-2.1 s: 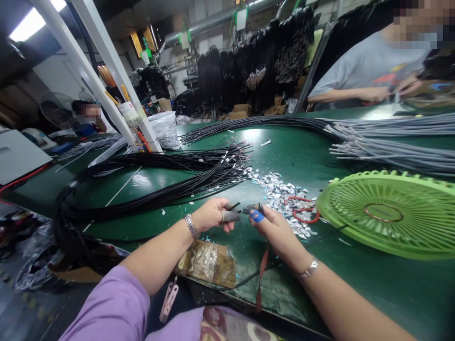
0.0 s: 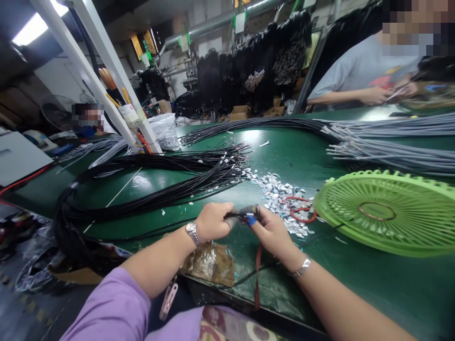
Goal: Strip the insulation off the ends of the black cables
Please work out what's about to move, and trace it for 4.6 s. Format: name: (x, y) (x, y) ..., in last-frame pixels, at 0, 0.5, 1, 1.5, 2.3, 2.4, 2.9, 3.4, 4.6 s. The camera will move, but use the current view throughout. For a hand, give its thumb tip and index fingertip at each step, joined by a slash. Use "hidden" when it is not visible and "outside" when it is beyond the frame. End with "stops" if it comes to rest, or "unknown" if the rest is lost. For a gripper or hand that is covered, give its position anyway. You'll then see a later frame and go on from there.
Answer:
black cable: (234, 215) (234, 211) (227, 202) (228, 203) (228, 203) (228, 203) (231, 210) (231, 203) (230, 204)
small cutters with red strap: (258, 215) (256, 218) (251, 216) (250, 214) (247, 214) (246, 214) (245, 215) (246, 214) (253, 217)
left hand: (236, 221)/(232, 221) (248, 224)/(234, 224) (242, 206)/(229, 210) (240, 208)/(229, 211) (241, 208)/(230, 213) (240, 209)/(229, 214) (235, 213)/(228, 218) (245, 209)/(231, 213) (242, 210)/(230, 215)
right hand: (244, 216)/(245, 222) (241, 221)/(243, 224) (245, 217)/(242, 215) (245, 216)/(247, 221) (244, 217)/(241, 221) (244, 217)/(241, 224) (244, 217)/(237, 221) (241, 215)/(239, 222) (241, 213)/(237, 208)

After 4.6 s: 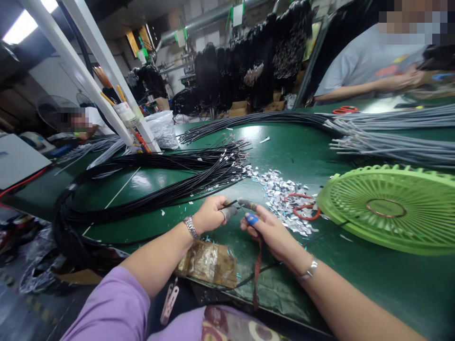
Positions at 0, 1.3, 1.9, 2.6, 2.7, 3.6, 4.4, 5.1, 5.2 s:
black cable: (230, 204) (235, 209) (234, 210) (233, 210) (233, 212) (233, 213) (233, 208) stops
small cutters with red strap: (255, 216) (249, 215) (257, 211) (259, 210) (259, 213) (260, 213) (263, 208) (273, 209) (269, 213)
left hand: (243, 209)/(231, 214) (248, 217)/(235, 220) (246, 217)/(232, 220) (243, 218)/(232, 220) (241, 218)/(232, 220) (241, 219)/(233, 222) (245, 217)/(232, 220) (242, 215)/(231, 219) (239, 215)/(230, 219)
right hand: (242, 212)/(237, 207) (238, 215)/(236, 223) (245, 213)/(246, 216) (246, 211)/(246, 221) (238, 216)/(245, 218) (240, 218)/(247, 218) (252, 206)/(249, 222) (250, 207)/(249, 205) (250, 211)/(247, 207)

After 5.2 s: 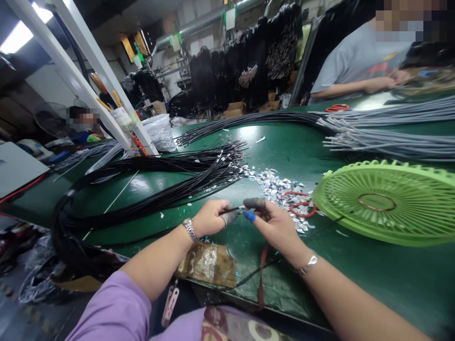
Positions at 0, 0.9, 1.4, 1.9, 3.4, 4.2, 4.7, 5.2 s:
small cutters with red strap: (266, 212) (259, 214) (276, 201) (265, 209) (263, 215) (253, 218) (257, 216) (256, 213)
left hand: (237, 215)/(229, 219) (240, 220)/(229, 222) (242, 216)/(228, 219) (243, 222)/(231, 224) (242, 212)/(230, 215) (242, 217)/(230, 218) (242, 213)/(231, 215) (245, 224)/(232, 224)
right hand: (247, 211)/(244, 207) (246, 219)/(253, 220) (253, 200)/(255, 198) (241, 213)/(246, 208) (249, 210)/(245, 212) (240, 218)/(244, 221) (249, 215)/(242, 205) (242, 222)/(244, 217)

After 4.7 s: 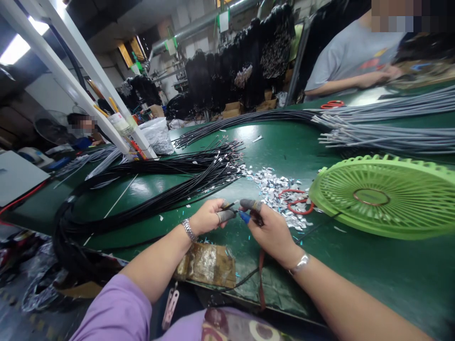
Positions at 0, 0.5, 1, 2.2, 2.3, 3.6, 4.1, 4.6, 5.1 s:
small cutters with red strap: (255, 216) (253, 213) (257, 217) (265, 205) (264, 206) (258, 210) (257, 210) (258, 212) (264, 207)
left hand: (240, 213)/(229, 216) (242, 224)/(230, 225) (237, 212)/(228, 217) (241, 216)/(228, 217) (241, 216)/(228, 218) (241, 223)/(231, 224) (239, 224)/(232, 225) (237, 223)/(230, 225) (240, 216)/(228, 220)
right hand: (247, 215)/(240, 205) (240, 222)/(242, 217) (249, 216)/(244, 214) (246, 206)/(247, 204) (242, 209)/(244, 206) (241, 218)/(243, 214) (239, 219)/(244, 218) (237, 217)/(243, 214) (242, 209)/(243, 206)

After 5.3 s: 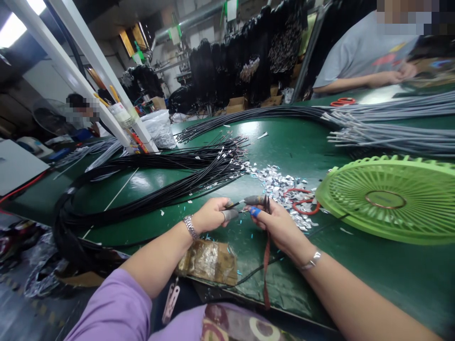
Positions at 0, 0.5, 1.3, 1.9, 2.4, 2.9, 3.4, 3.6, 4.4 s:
right hand: (244, 208)/(245, 203) (246, 207)/(247, 203) (242, 211)/(246, 207) (243, 212)/(247, 209) (242, 211)/(246, 209) (246, 209)/(247, 211) (243, 211)/(246, 211) (242, 212)/(244, 214) (242, 216)/(244, 208)

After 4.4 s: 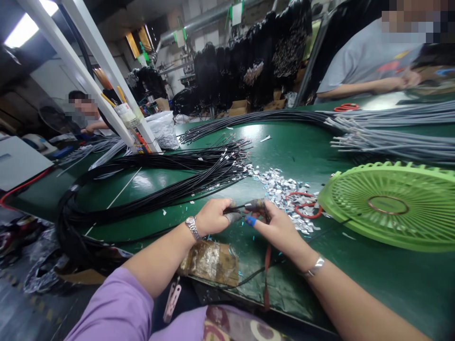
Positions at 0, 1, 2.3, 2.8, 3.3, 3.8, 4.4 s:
black cable: (235, 207) (234, 208) (151, 325) (166, 314) (170, 315) (173, 328) outside
small cutters with red strap: (266, 215) (261, 221) (207, 327) (193, 290) (194, 290) (199, 307) (205, 324)
left hand: (240, 216)/(234, 217) (246, 220)/(235, 220) (147, 333)/(162, 322) (163, 324)/(176, 310) (173, 322)/(181, 313) (171, 336)/(179, 327) (188, 339)/outside
right hand: (244, 217)/(247, 209) (248, 219)/(241, 219) (189, 340)/outside (178, 285)/(189, 305) (174, 288)/(190, 296) (190, 286)/(192, 303) outside/(195, 336)

